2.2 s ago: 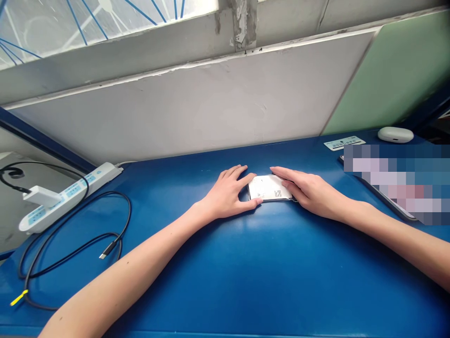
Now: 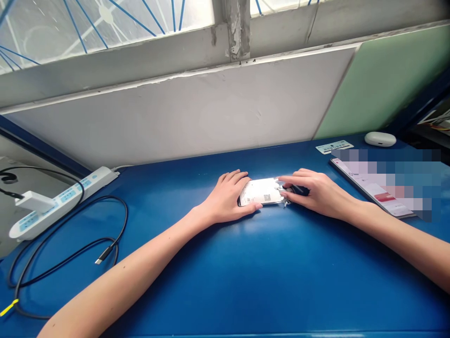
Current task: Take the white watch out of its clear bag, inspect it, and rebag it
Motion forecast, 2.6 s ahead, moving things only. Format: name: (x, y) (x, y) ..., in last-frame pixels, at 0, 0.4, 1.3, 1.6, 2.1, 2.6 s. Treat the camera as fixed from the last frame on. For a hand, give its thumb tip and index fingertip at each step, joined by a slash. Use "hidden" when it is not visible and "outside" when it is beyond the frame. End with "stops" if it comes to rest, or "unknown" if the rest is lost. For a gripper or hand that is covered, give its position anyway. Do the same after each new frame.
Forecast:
left hand: (260, 208)/(253, 181) (265, 212)/(258, 184) (266, 213)/(261, 190) stops
right hand: (284, 192)/(276, 183) (284, 194)/(278, 186) (283, 197)/(279, 198) (284, 196)/(277, 193) (287, 197)/(280, 190) (297, 194)/(291, 189)

